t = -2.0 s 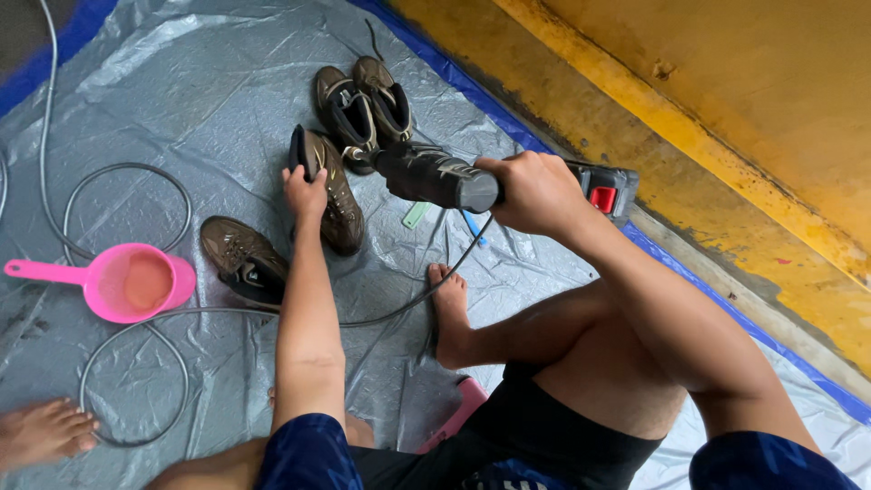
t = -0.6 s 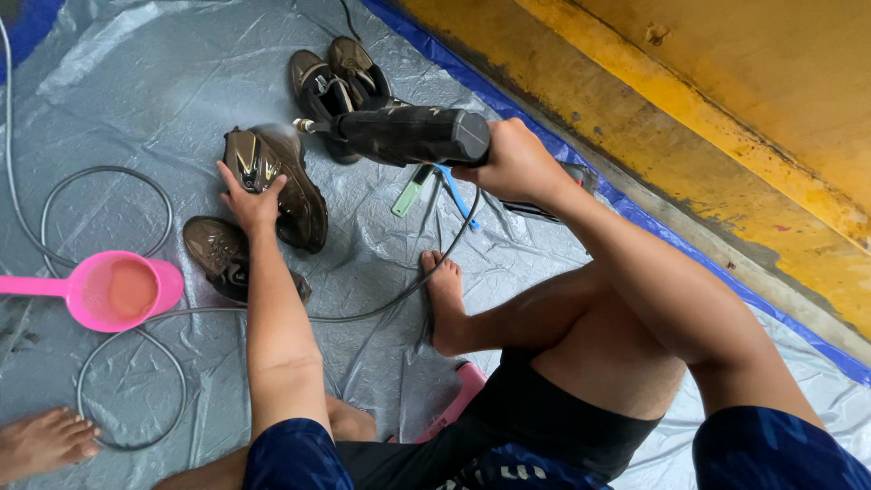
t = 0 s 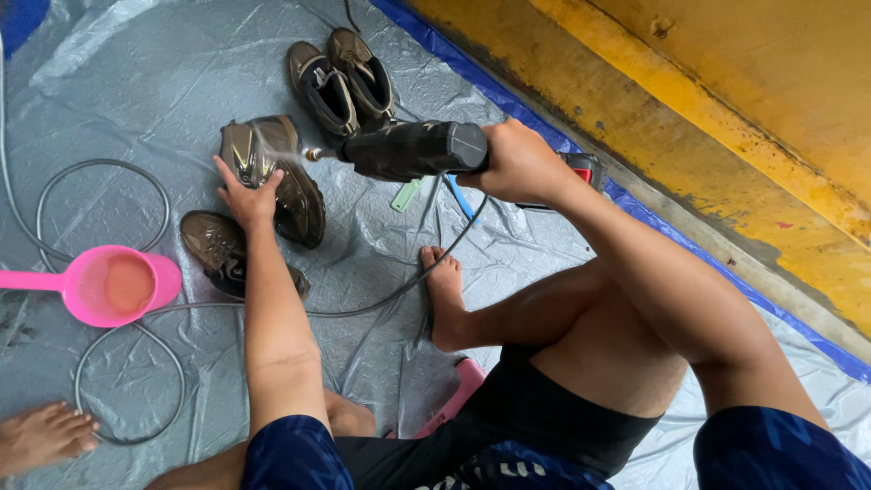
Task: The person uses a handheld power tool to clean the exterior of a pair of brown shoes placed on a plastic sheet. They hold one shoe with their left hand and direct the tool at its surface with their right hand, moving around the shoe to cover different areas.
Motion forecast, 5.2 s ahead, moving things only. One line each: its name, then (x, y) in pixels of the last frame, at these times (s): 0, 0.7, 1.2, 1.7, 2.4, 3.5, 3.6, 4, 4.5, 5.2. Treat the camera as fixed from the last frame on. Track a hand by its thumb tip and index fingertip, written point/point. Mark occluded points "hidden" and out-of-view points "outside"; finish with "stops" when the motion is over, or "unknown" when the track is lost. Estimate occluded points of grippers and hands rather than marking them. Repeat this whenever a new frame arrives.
black cordless pressure washer: (429, 150) (434, 162) (435, 165) (432, 165) (431, 193) (425, 175) (426, 179) (424, 180) (426, 169) (435, 167)
brown high-top shoe: (279, 177) (279, 177) (280, 176) (280, 177) (283, 178) (308, 177) (312, 177) (323, 181) stops
left hand: (281, 172)/(215, 157) (283, 171)/(216, 157) (282, 172)/(216, 158) (281, 172)/(217, 156) (272, 166)/(227, 161) (302, 156)/(265, 145) (309, 155)/(276, 142) (318, 148)/(292, 132) (319, 150)/(293, 133) (310, 145)/(291, 128)
right hand: (449, 187)/(471, 165) (461, 192)/(481, 172) (463, 195)/(482, 172) (462, 195)/(481, 172) (471, 212)/(469, 186) (482, 195)/(450, 165) (483, 198)/(450, 169) (481, 199)/(454, 177) (481, 192)/(452, 162) (486, 193)/(459, 158)

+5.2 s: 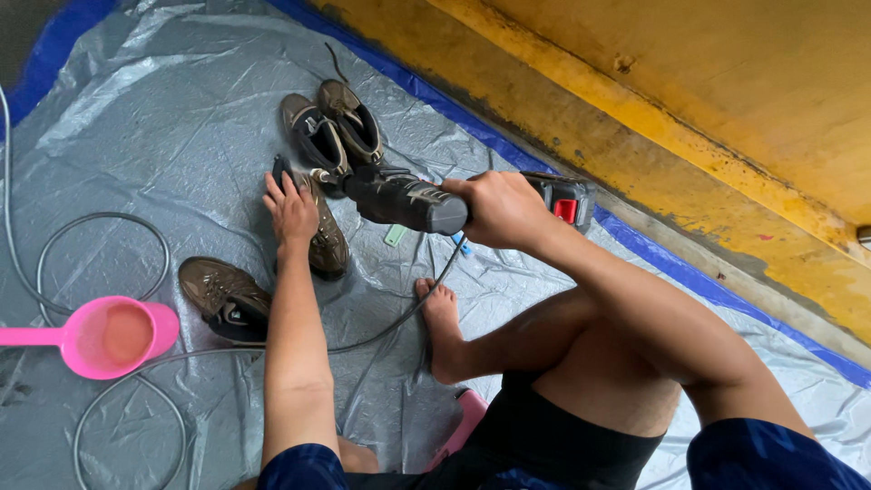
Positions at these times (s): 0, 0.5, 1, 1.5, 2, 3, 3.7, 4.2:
black cordless pressure washer: (419, 203) (424, 197) (422, 203) (431, 194) (429, 193) (467, 156) (466, 157) (468, 166)
brown high-top shoe: (318, 223) (317, 223) (313, 222) (311, 222) (309, 203) (298, 158) stops
left hand: (302, 189)/(283, 173) (299, 189)/(286, 173) (294, 187)/(286, 172) (301, 198)/(285, 192) (303, 197)/(286, 192) (314, 171)/(287, 128) (310, 155)/(285, 123) (292, 155)/(290, 122)
right hand: (469, 224)/(441, 193) (474, 222)/(447, 187) (476, 226)/(448, 192) (479, 221)/(456, 185) (481, 219)/(459, 183) (501, 202)/(504, 172) (496, 198)/(504, 175) (493, 207)/(511, 186)

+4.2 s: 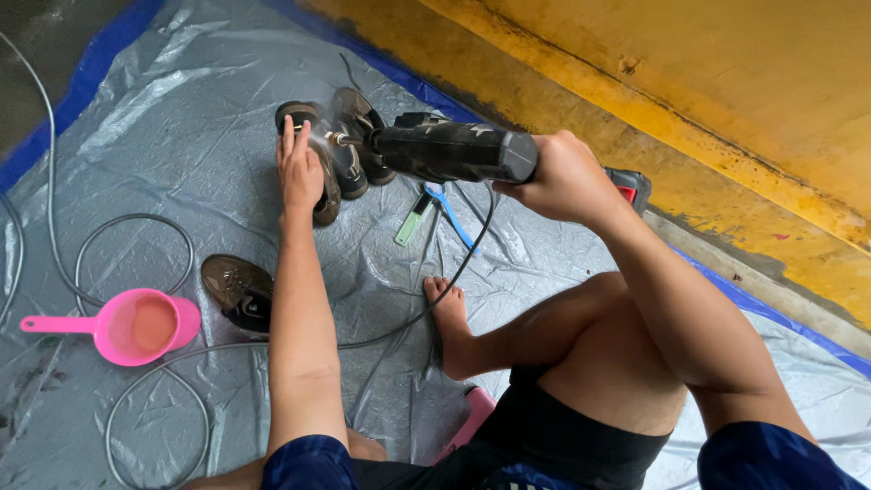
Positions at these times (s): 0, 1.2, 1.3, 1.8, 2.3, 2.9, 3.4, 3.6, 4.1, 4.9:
black cordless pressure washer: (470, 151) (431, 185) (430, 189) (434, 184) (425, 138) (482, 181) (436, 184) (435, 179) (445, 180) (453, 197)
left hand: (308, 150)/(307, 120) (318, 149)/(316, 125) (318, 150)/(316, 125) (319, 150)/(312, 128) (318, 165)/(311, 133) (316, 157)/(304, 125) (326, 160)/(308, 124) (327, 161)/(309, 124) (316, 163)/(303, 122) (310, 161)/(295, 126)
right hand: (494, 190)/(511, 170) (489, 212)/(462, 180) (489, 215)/(460, 182) (495, 217)/(468, 179) (467, 176)/(475, 158) (526, 219)/(522, 201) (490, 218)/(471, 190) (489, 217)/(474, 191) (496, 224)/(485, 193) (507, 233)/(487, 197)

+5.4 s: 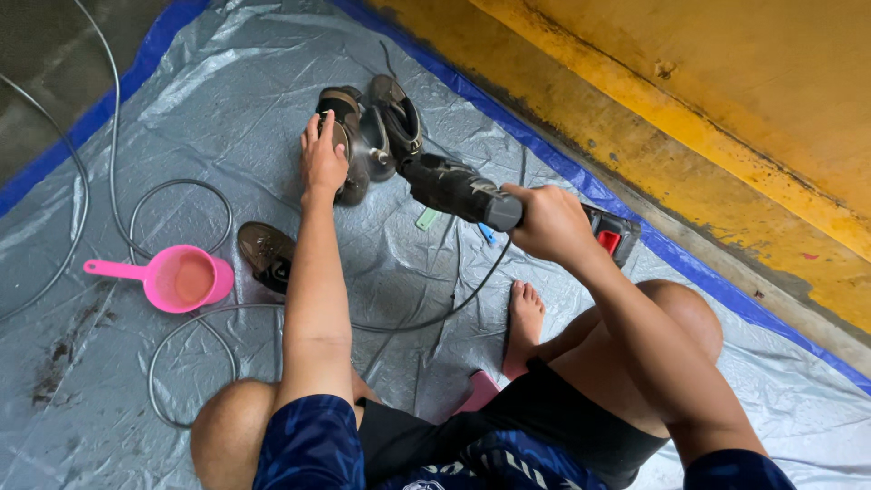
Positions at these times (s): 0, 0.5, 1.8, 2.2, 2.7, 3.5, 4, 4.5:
black cordless pressure washer: (467, 193) (454, 220) (468, 199) (466, 207) (463, 228) (441, 219) (453, 197) (408, 215)
brown high-top shoe: (344, 144) (340, 145) (328, 170) (334, 180) (338, 204) (311, 209) (309, 196) (303, 199)
left hand: (342, 147)/(331, 112) (333, 154)/(318, 115) (329, 155)/(295, 128) (359, 203)/(360, 162) (344, 246)/(360, 220) (342, 243)/(331, 254) (327, 217)/(312, 246) (322, 204)/(303, 235)
right hand: (513, 230)/(498, 197) (503, 246)/(483, 213) (513, 237)/(502, 211) (508, 243)/(509, 226) (510, 259)/(493, 223) (483, 250)/(473, 221) (469, 244)/(483, 234) (431, 248)/(438, 224)

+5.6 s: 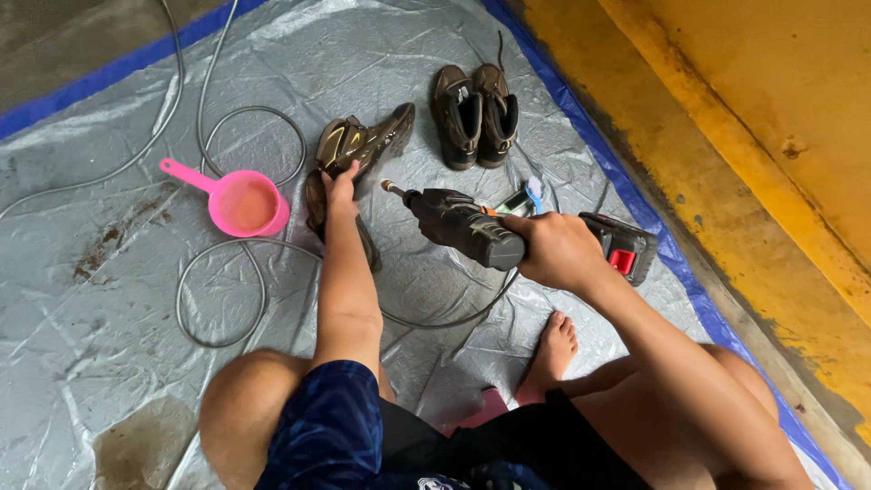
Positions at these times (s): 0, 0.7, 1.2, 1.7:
black cordless pressure washer: (474, 233) (480, 252) (481, 247) (479, 234)
right hand: (528, 260)/(501, 228) (539, 278)/(507, 246) (538, 272)/(507, 238) (528, 263)/(507, 235)

